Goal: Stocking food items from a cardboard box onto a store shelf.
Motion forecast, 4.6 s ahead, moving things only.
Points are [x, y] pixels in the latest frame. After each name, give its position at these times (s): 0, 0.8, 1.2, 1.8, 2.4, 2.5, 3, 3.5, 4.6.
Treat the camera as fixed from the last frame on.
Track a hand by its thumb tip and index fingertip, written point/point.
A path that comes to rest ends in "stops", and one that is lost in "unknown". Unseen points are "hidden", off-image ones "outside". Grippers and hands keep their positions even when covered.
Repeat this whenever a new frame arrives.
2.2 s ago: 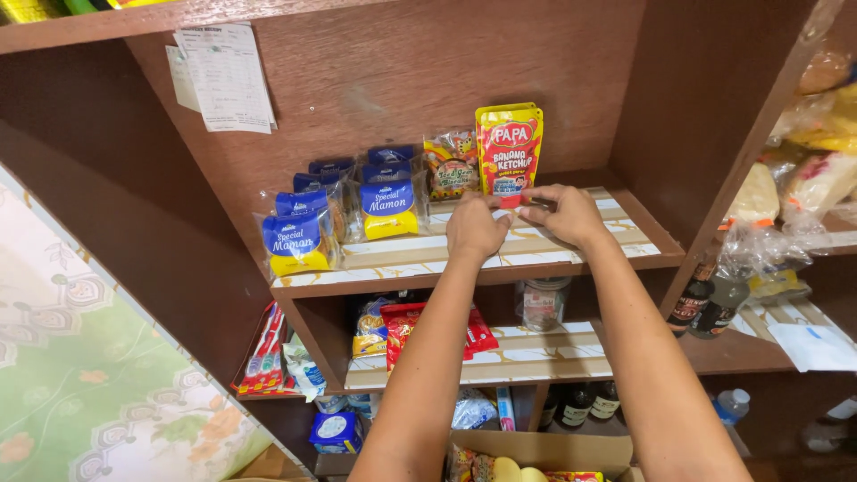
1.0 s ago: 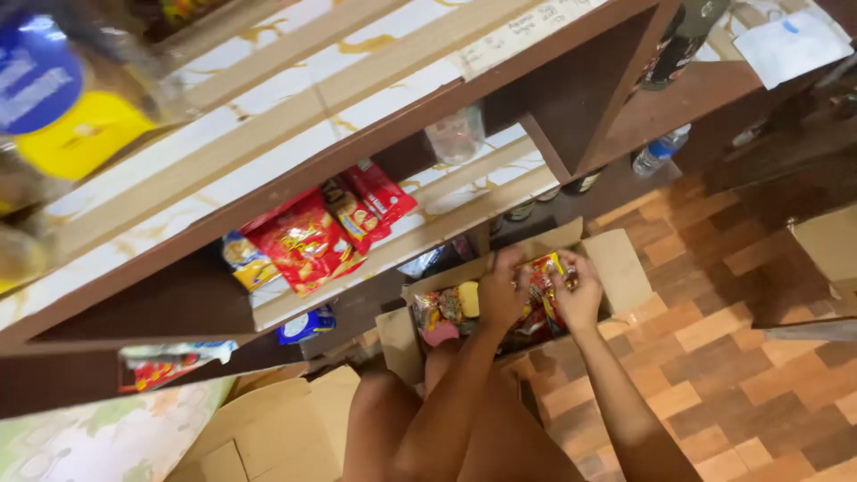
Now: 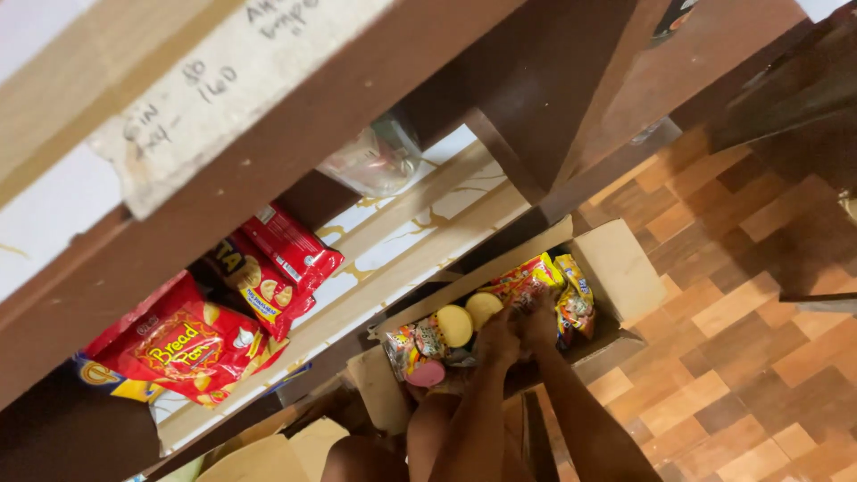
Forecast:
red and yellow Papa banana ketchup pouch: [524, 283] [523, 300] [532, 313] [539, 367] outside outside outside outside outside
left hand: [516, 326]/[506, 310] [520, 348]/[516, 319] [520, 352]/[494, 310] [538, 363]/[503, 316] outside outside outside outside outside
right hand: [517, 307]/[543, 281] [536, 300]/[549, 285] [539, 324]/[543, 312] [556, 354]/[562, 344] outside/[612, 465] outside outside outside outside

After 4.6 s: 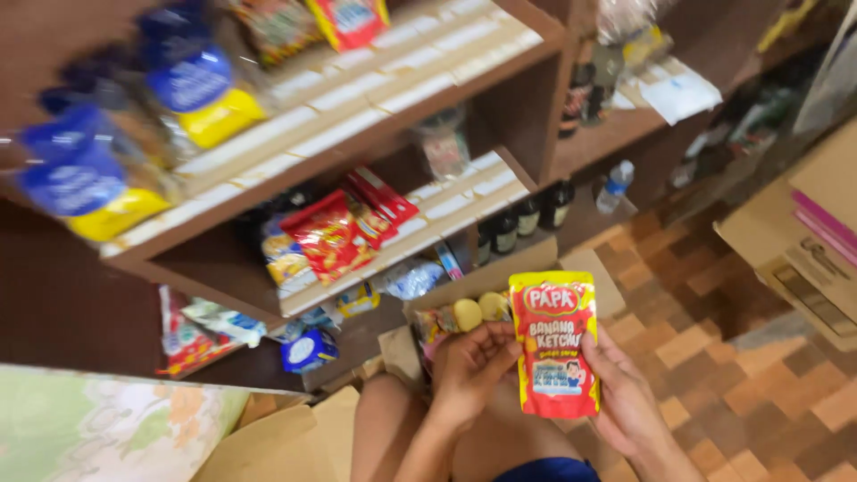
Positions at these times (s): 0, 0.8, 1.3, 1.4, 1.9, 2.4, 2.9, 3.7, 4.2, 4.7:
red and yellow Papa banana ketchup pouch: [556, 344] [445, 331] [446, 331] [445, 338] [444, 362] [435, 376] [439, 361] [438, 346] [432, 346] [443, 338]
left hand: [520, 346]/[524, 334] [445, 392]/[450, 351] [427, 376]/[421, 350] [422, 376]/[421, 354] [399, 355]/[409, 363] [394, 329]/[408, 325] [440, 418]/[425, 361] [406, 368]/[407, 361] [395, 364]/[411, 365] [449, 394]/[454, 355]
right hand: [591, 335]/[564, 313] [474, 345]/[456, 317] [463, 360]/[457, 307] [469, 354]/[456, 320] [480, 340]/[455, 332] [471, 357]/[448, 334] [462, 368]/[445, 330] [450, 395]/[459, 309] [448, 413]/[439, 334] [467, 365]/[457, 325]

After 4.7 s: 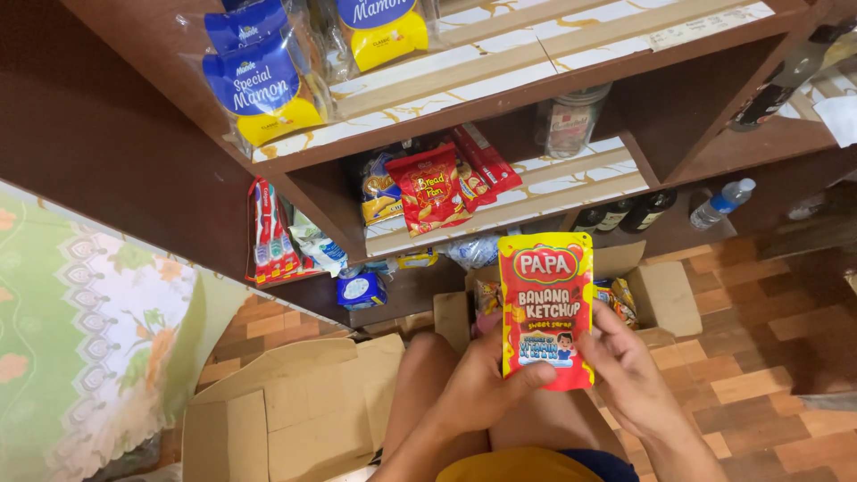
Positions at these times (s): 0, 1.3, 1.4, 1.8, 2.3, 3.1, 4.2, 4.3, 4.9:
red and yellow Papa banana ketchup pouch: [548, 312] [551, 367] [550, 365] [551, 369] [539, 344] [560, 314] [544, 317] [543, 318] [546, 325]
left hand: [553, 368]/[556, 331] [525, 309]/[536, 298] [521, 302]/[533, 301] [520, 299]/[535, 302] [497, 282]/[517, 281] [539, 378]/[546, 340] [510, 325]/[513, 319] stops
right hand: [568, 345]/[560, 303] [580, 312]/[549, 311] [581, 313]/[551, 308] [591, 311]/[556, 286] [580, 339]/[553, 337] [610, 319]/[575, 312] [554, 379]/[548, 333] [554, 381]/[548, 332] [578, 331]/[551, 319]

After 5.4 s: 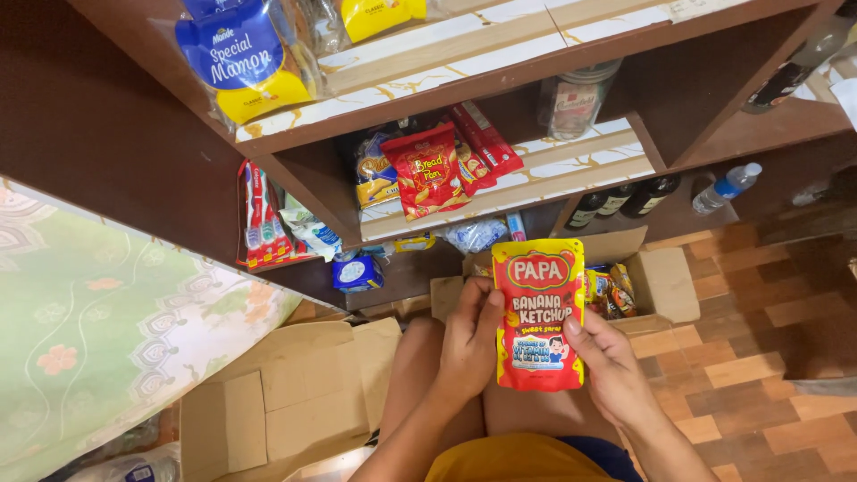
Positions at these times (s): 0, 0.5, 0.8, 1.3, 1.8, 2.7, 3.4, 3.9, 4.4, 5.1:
red and yellow Papa banana ketchup pouch: [540, 315] [541, 335] [535, 358] [551, 353] [552, 318] [588, 24] outside outside outside outside
left hand: [500, 294]/[507, 300] [505, 306]/[524, 304] [504, 298]/[515, 302] [525, 346]/[521, 317] [525, 347]/[531, 325] [568, 111]/[556, 55] [546, 18]/outside outside outside outside
right hand: [572, 323]/[546, 308] [589, 303]/[568, 293] [571, 319]/[552, 306] [587, 301]/[560, 297] [574, 362]/[569, 324] [588, 113]/outside outside outside outside outside

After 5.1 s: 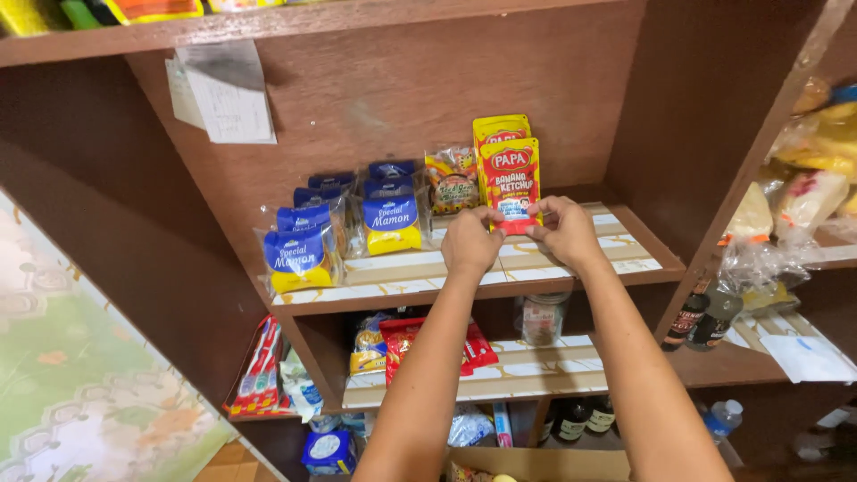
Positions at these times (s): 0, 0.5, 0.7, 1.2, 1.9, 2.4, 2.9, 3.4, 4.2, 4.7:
left hand: [504, 233]/[500, 219] [501, 234]/[501, 222] [502, 236]/[500, 222] [501, 236]/[502, 220] [499, 238]/[500, 207] [510, 228]/[490, 209] [555, 289]/[563, 271] outside outside outside/[560, 478]
right hand: [528, 234]/[532, 217] [526, 232]/[523, 209] [527, 233]/[522, 213] [518, 229]/[523, 207] [515, 221]/[528, 197] [518, 223]/[520, 206] [606, 257]/[611, 242] outside outside outside

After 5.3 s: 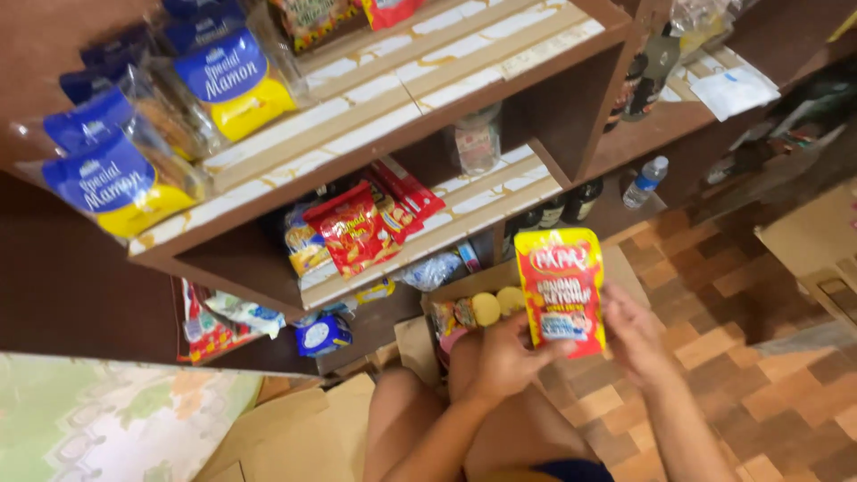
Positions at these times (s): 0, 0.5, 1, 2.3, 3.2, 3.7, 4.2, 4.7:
red and yellow Papa banana ketchup pouch: [561, 293] [569, 308] [556, 331] [553, 329] [554, 319] [566, 313] [563, 330] [553, 349]
left hand: [571, 350]/[568, 320] [541, 329]/[530, 327] [515, 291]/[526, 298] [505, 281]/[500, 269] [567, 361]/[559, 329] [561, 380]/[567, 369] [535, 332]/[532, 320] [525, 311]/[530, 325]
right hand: [612, 299]/[604, 266] [585, 318]/[571, 298] [554, 359]/[564, 303] [566, 355]/[564, 319] [584, 327]/[563, 320] [588, 345]/[581, 306] [594, 317]/[576, 301] [594, 325]/[571, 301]

